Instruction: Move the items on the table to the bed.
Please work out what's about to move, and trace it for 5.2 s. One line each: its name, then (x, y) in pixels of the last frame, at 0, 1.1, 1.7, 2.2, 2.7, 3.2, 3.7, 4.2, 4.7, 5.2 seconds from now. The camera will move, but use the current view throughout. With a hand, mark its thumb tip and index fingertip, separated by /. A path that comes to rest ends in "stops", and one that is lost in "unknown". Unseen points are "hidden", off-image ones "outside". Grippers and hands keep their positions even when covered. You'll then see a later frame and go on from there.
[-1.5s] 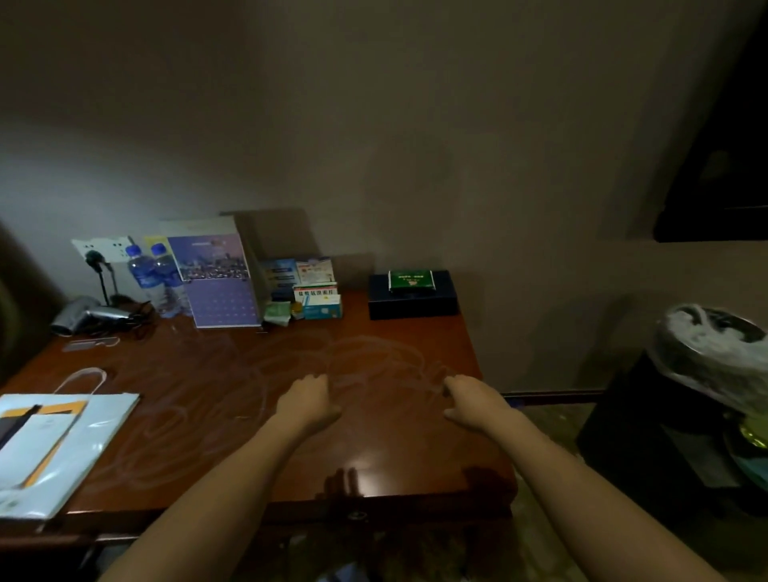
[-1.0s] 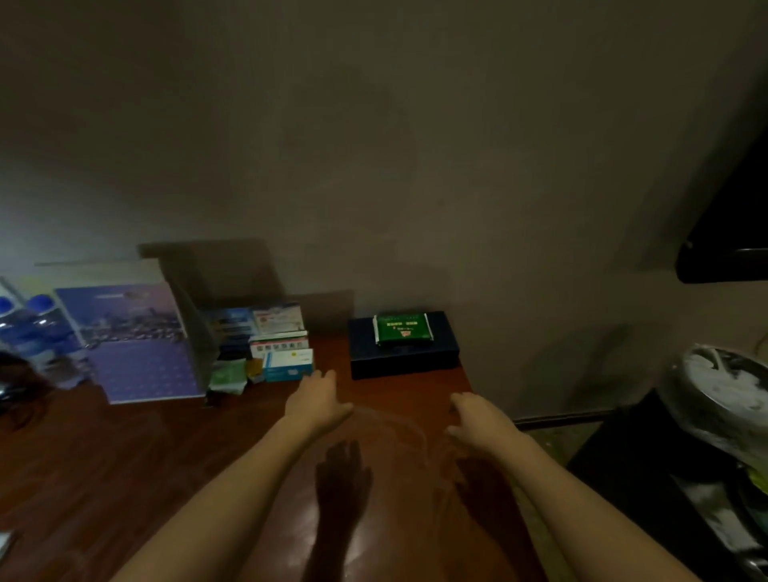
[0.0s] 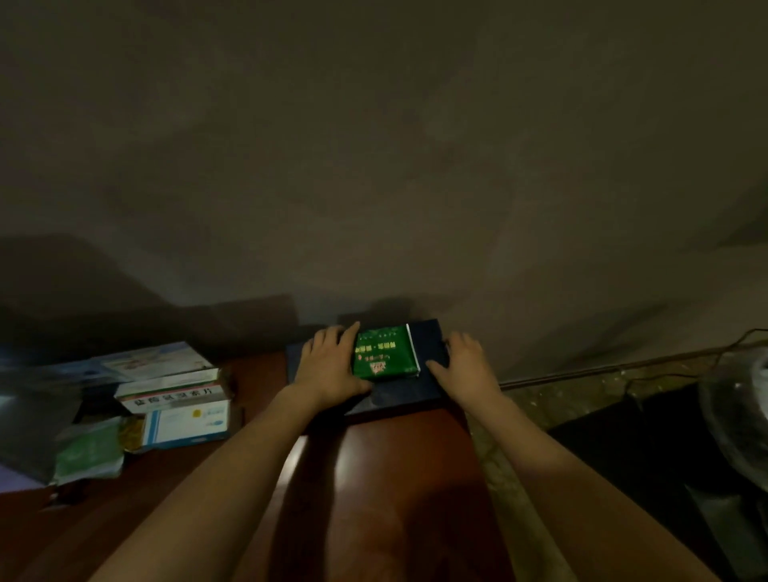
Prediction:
dark blue tissue box: (382, 384) (411, 478) outside hidden hidden hidden hidden hidden hidden hidden
dark green packets: (384, 353) (343, 410) outside hidden hidden hidden hidden hidden hidden hidden
left hand: (372, 380)/(353, 313) (339, 473)/(294, 415) outside unknown
right hand: (428, 356)/(442, 336) (470, 472)/(512, 455) outside unknown

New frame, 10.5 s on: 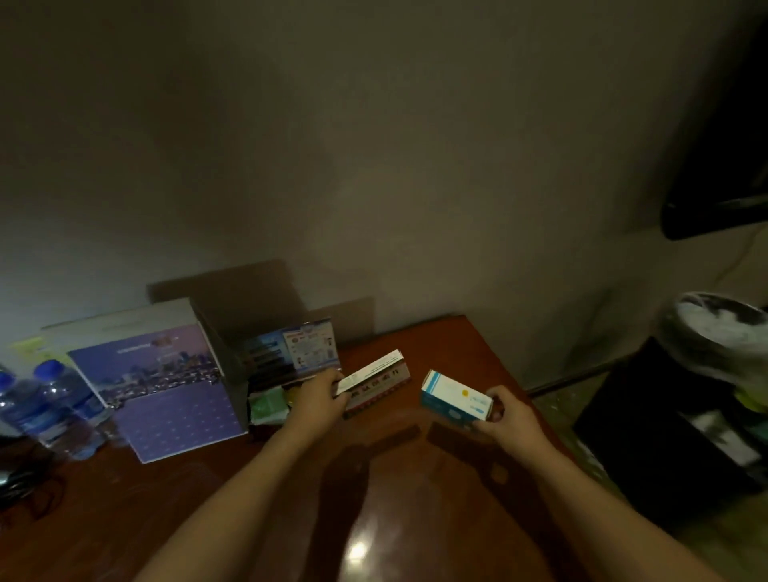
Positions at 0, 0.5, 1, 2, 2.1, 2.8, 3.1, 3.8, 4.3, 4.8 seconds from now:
white and red medicine box: (373, 380) (598, 522) hidden hidden hidden hidden hidden hidden hidden hidden
white and teal medicine box: (456, 398) outside hidden hidden hidden hidden hidden hidden hidden hidden
left hand: (346, 390)/(346, 380) (564, 521)/(563, 509) unknown
right hand: (475, 424)/(480, 397) outside unknown

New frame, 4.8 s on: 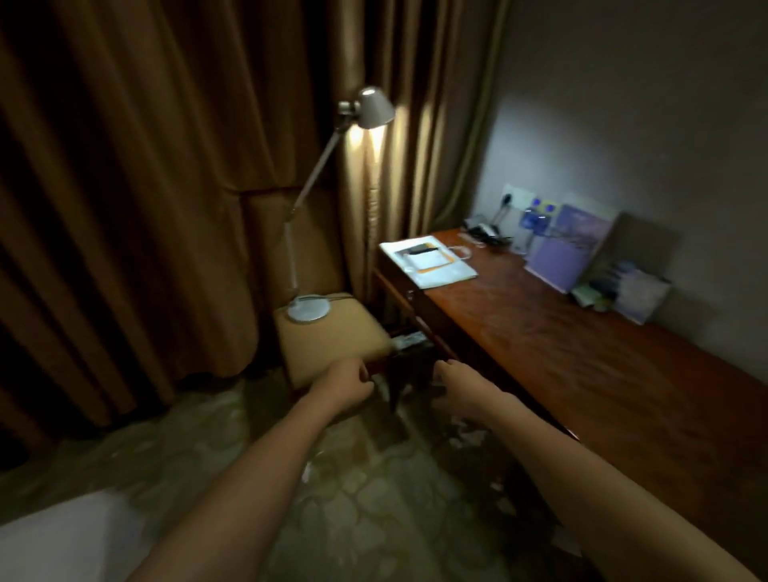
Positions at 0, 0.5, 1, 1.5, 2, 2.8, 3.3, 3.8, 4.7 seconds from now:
blue acrylic sign stand: (614, 280) (614, 280) (614, 280) (614, 280) (616, 278) (606, 301) (644, 285) (668, 342) outside
white acrylic sign stand: (641, 295) (641, 295) (641, 295) (641, 295) (641, 291) (635, 305) (685, 296) (693, 361) outside
left hand: (371, 382)/(369, 382) (529, 356)/(521, 355) (543, 296)/(539, 296) (577, 290)/(574, 286) (630, 255)/(632, 244) (620, 269)/(619, 272) (659, 246)/(653, 251) (688, 294)/(683, 296) outside
right hand: (430, 398)/(435, 379) (584, 395)/(592, 379) (598, 336)/(608, 330) (620, 309)/(632, 304) (657, 270)/(669, 267) (651, 285)/(649, 287) (702, 279)/(703, 275) (714, 341)/(712, 338) outside

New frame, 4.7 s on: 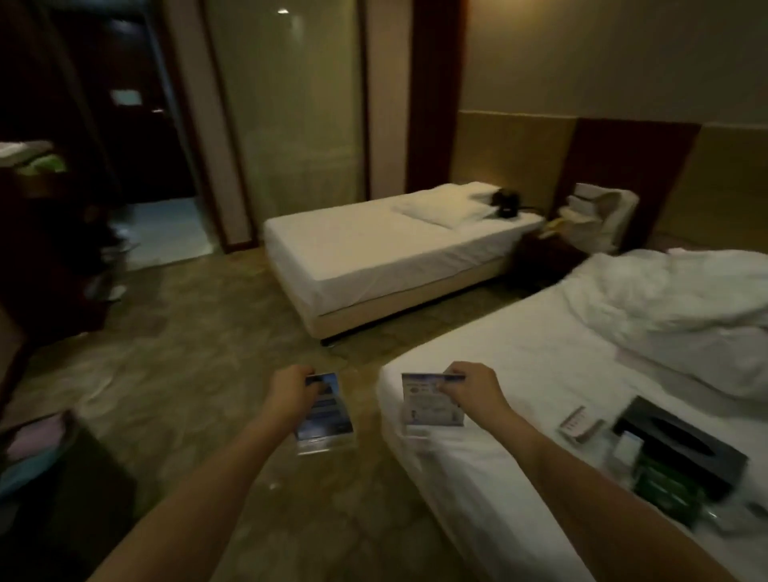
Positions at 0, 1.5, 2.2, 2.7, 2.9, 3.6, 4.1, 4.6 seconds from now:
blue acrylic sign stand: (322, 412) (566, 394) (575, 378) (576, 371) (576, 371) hidden hidden hidden
white acrylic sign stand: (432, 403) (602, 377) (620, 370) (620, 370) (620, 370) hidden hidden hidden
left hand: (317, 385)/(319, 392) (582, 362)/(579, 364) (581, 345)/(586, 347) (640, 347)/(644, 354) (689, 382)/(702, 392) outside unknown
right hand: (439, 383)/(440, 387) (615, 379)/(612, 381) (636, 379)/(647, 379) (691, 391)/(700, 394) (743, 447)/outside unknown

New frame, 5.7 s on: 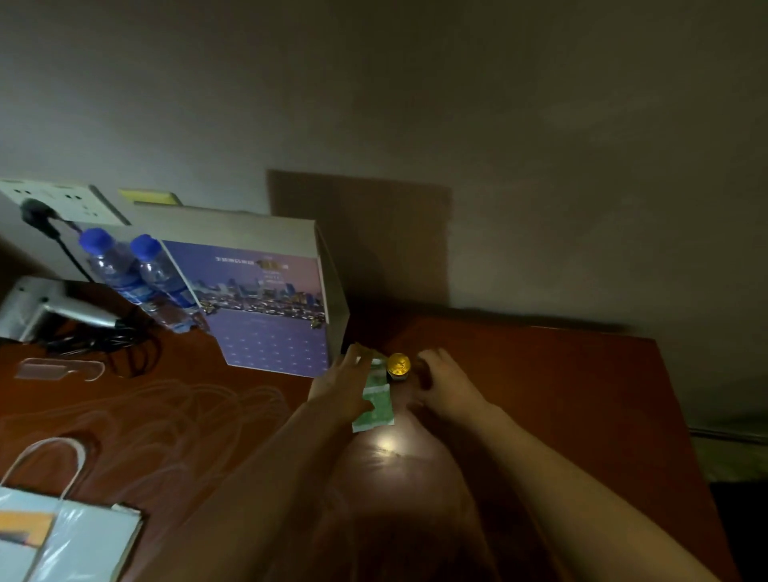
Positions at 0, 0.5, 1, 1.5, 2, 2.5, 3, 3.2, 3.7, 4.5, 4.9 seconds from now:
light green tea sachets: (376, 398) (376, 402) (378, 405) (405, 416) outside hidden hidden hidden hidden hidden hidden
small gold-lidded jar: (398, 366) (399, 368) (409, 387) (463, 433) outside hidden hidden hidden hidden hidden hidden
left hand: (372, 402)/(371, 344) (374, 394)/(374, 335) (374, 400)/(366, 364) (399, 419)/(389, 398) outside unknown
right hand: (410, 394)/(415, 359) (396, 379)/(399, 358) (401, 395)/(407, 379) (448, 443)/(458, 426) outside unknown

